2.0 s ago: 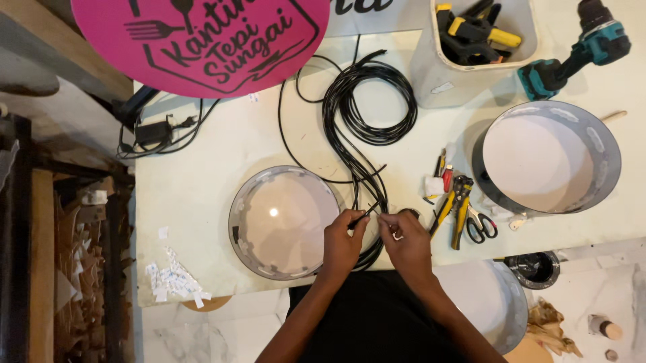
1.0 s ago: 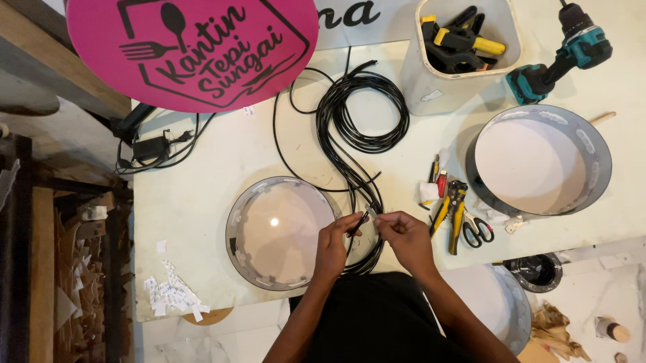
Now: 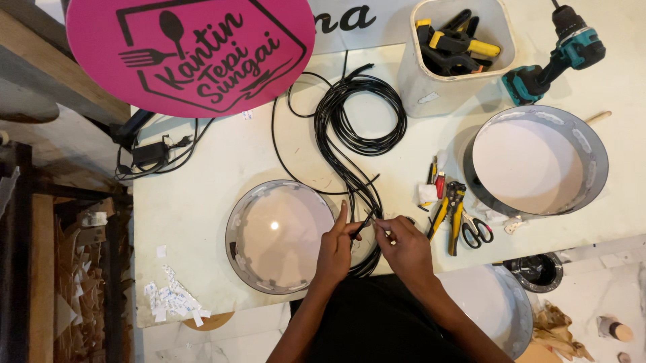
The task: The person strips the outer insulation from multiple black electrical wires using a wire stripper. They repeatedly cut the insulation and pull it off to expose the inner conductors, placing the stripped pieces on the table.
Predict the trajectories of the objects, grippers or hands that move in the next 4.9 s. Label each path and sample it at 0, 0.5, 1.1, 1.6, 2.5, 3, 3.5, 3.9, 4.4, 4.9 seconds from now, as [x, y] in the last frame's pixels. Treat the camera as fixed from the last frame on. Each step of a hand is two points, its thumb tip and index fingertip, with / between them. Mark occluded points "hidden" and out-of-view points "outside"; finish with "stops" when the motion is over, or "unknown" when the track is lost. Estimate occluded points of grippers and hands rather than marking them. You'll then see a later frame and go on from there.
thin metal cutter blade: [378, 224] [375, 227] hidden hidden hidden hidden [389, 201] [379, 225] hidden hidden
left hand: [343, 231]/[344, 205] [364, 224]/[363, 223] [366, 220]/[363, 219] [364, 222]/[363, 218] [356, 215]/[364, 222] [359, 219]/[366, 224] [368, 224]/[364, 222] [372, 224]/[370, 223] stops
right hand: [380, 226]/[378, 224] [378, 228]/[374, 225] [377, 226]/[374, 224] [375, 225]/[373, 225] [368, 220]/[370, 223] [367, 211]/[369, 213] [392, 209]/[392, 207] [383, 227]/[381, 223] stops

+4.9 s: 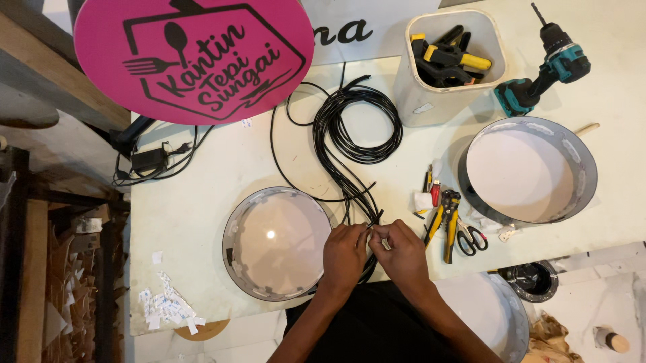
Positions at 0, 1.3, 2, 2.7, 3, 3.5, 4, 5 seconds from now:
left hand: [367, 231]/[367, 229] [338, 216]/[350, 222] [349, 216]/[355, 227] [353, 217]/[345, 215] [354, 220]/[353, 212] [356, 220]/[365, 226] [351, 216]/[365, 216] [362, 227]/[369, 228]
right hand: [377, 233]/[375, 230] [393, 199]/[387, 179] [362, 218]/[345, 198] [357, 215]/[350, 206] [365, 214]/[358, 205] [367, 215]/[359, 210] [354, 220]/[358, 196] [375, 226]/[371, 222]

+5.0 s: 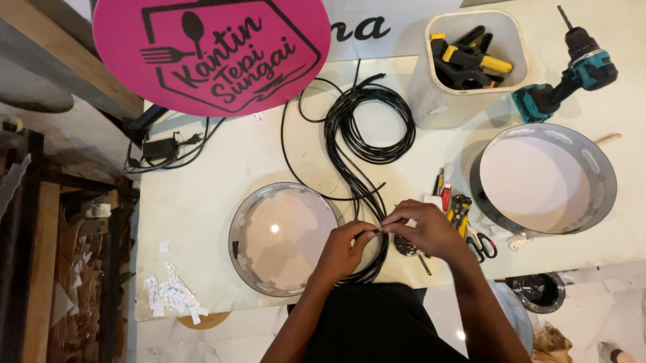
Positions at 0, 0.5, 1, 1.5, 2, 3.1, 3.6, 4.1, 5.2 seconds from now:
black electrical wires: [350, 177] [350, 177] [352, 178] [349, 177] [347, 181] [348, 175] [349, 174] [345, 177] [335, 185]
thin metal cutter blade: [407, 209] [407, 209] [407, 209] [399, 211] [396, 213] [392, 212] [392, 214] [392, 211] [378, 239]
short black insulation piece: [383, 230] [423, 216] [390, 194] stops
left hand: [372, 229]/[379, 231] [331, 245]/[335, 242] [321, 291]/[327, 285] [312, 286]/[312, 280] [309, 296]/[305, 279] [341, 276]/[340, 278] [348, 274]/[348, 270] [355, 281]/[362, 267] [349, 248]/[350, 242]
right hand: [385, 229]/[381, 225] [426, 218]/[423, 217] [410, 201]/[408, 188] [403, 215]/[410, 212] [403, 213]/[408, 211] [400, 212]/[405, 210] [398, 215]/[404, 213] [397, 216]/[396, 205] [396, 238]/[387, 234]

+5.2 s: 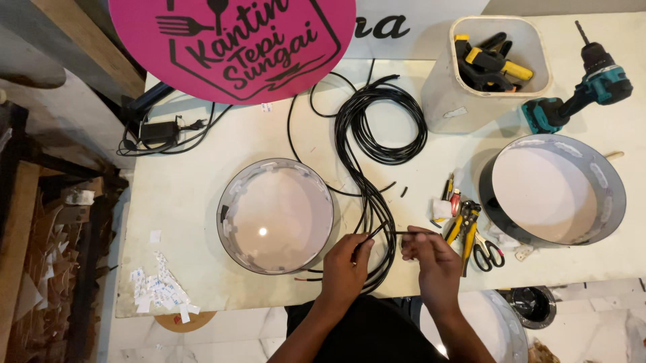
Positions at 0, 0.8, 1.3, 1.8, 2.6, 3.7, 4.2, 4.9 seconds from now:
black electrical wires: [358, 176] [360, 175] [365, 176] [371, 175] [373, 172] [369, 169] stops
thin metal cutter blade: [406, 233] [384, 232] [386, 237] [403, 249] [404, 243] hidden hidden hidden
left hand: [370, 244]/[370, 238] [367, 240]/[364, 236] [374, 240]/[369, 233] [380, 243]/[376, 237] [380, 231]/[381, 238] [382, 225]/[385, 225] [382, 212]/[387, 226] [391, 221]/[386, 224]
right hand: [420, 235]/[410, 231] [384, 235]/[388, 235] [387, 244]/[387, 239] [398, 255]/[398, 250] [399, 241]/[400, 238] [421, 223]/[418, 223] [389, 233]/[388, 198] [390, 219]/[388, 202]

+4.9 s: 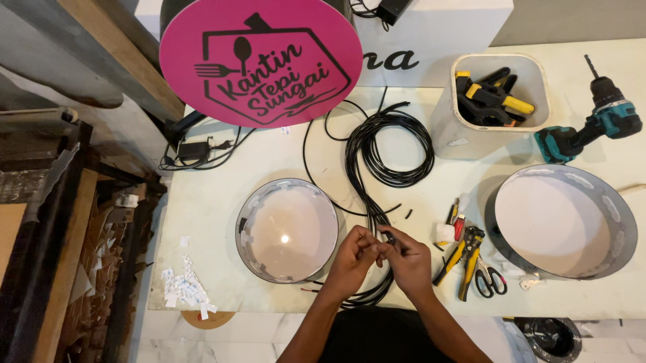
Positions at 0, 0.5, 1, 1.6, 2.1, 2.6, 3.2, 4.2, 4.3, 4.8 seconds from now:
left hand: [377, 245]/[373, 247] [376, 246]/[372, 242] [355, 235]/[383, 226] [372, 243]/[391, 228] [390, 252]/[386, 240] [391, 251]/[394, 256] [378, 242]/[383, 248] [390, 304]/[389, 307] [393, 310]/[392, 311] [355, 281]/[357, 275]
right hand: [378, 243]/[379, 226] [375, 248]/[382, 244] [397, 239]/[394, 226] [397, 243]/[405, 244] [396, 238]/[402, 238] [391, 223]/[398, 234] [395, 242]/[394, 239] [394, 301]/[409, 308] [398, 305]/[414, 309] [440, 236]/[440, 233]

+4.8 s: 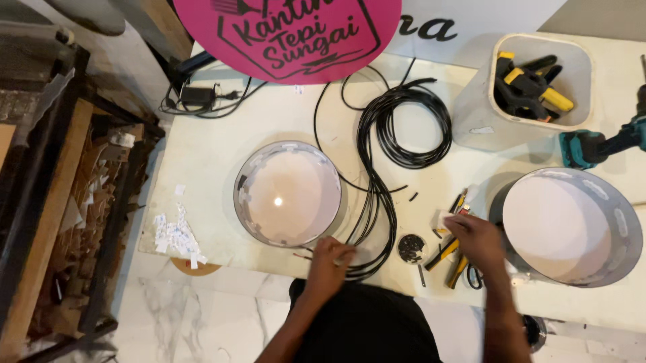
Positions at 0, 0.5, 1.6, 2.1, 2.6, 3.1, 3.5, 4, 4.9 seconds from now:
black electrical wires: [373, 173] [373, 177] [372, 175] [371, 176] [371, 179] [372, 179] [372, 180] [386, 186] [383, 180]
left hand: [352, 254]/[355, 248] [298, 258]/[299, 253] [353, 242]/[359, 240] [329, 257]/[330, 265] [328, 270]/[327, 279] [329, 276]/[330, 275] [359, 264]/[364, 260] [397, 257]/[392, 253] [393, 249]/[392, 244]
right hand: [446, 222]/[446, 219] [351, 265]/[348, 256] [374, 247]/[372, 237] [364, 282]/[349, 250] [365, 274]/[361, 262] [367, 260]/[366, 255] [388, 252]/[383, 247] [413, 267]/[417, 268] [407, 265]/[412, 265]

